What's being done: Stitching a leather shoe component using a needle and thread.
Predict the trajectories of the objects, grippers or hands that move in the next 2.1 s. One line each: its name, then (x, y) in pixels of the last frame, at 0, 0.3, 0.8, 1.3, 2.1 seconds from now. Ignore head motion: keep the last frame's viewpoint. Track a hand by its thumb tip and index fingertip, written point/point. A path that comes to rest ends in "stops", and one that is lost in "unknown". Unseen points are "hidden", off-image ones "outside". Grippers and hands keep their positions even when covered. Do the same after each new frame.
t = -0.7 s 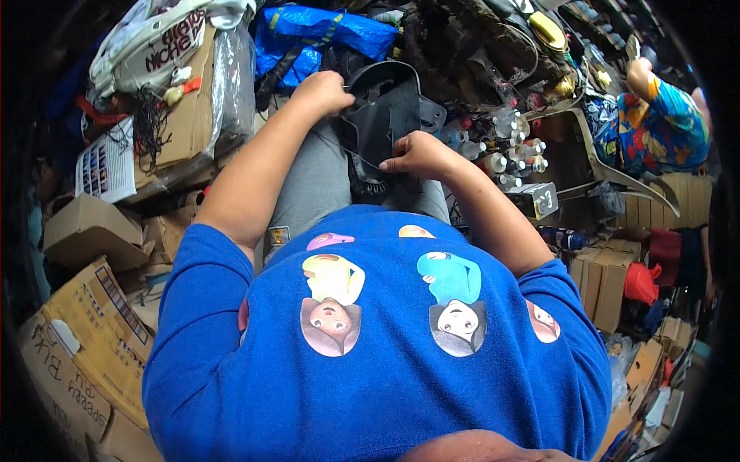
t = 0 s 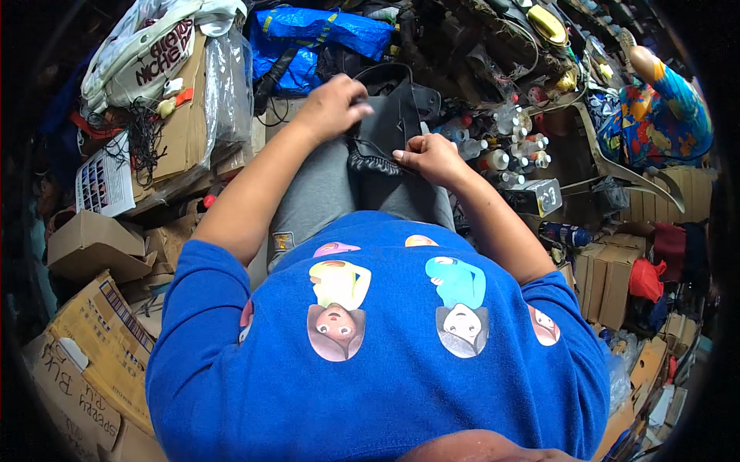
black thread with needle: (375, 149) (376, 149) (371, 150) (377, 150) (420, 160)
left hand: (358, 108)/(352, 90) (362, 128)/(358, 103) (354, 124)/(351, 117) (364, 122)/(366, 100) (402, 144)/(397, 136)
right hand: (394, 158)/(408, 164) (400, 157)/(409, 165) (399, 157)/(413, 165) (399, 151)/(410, 150) (444, 162)/(456, 171)

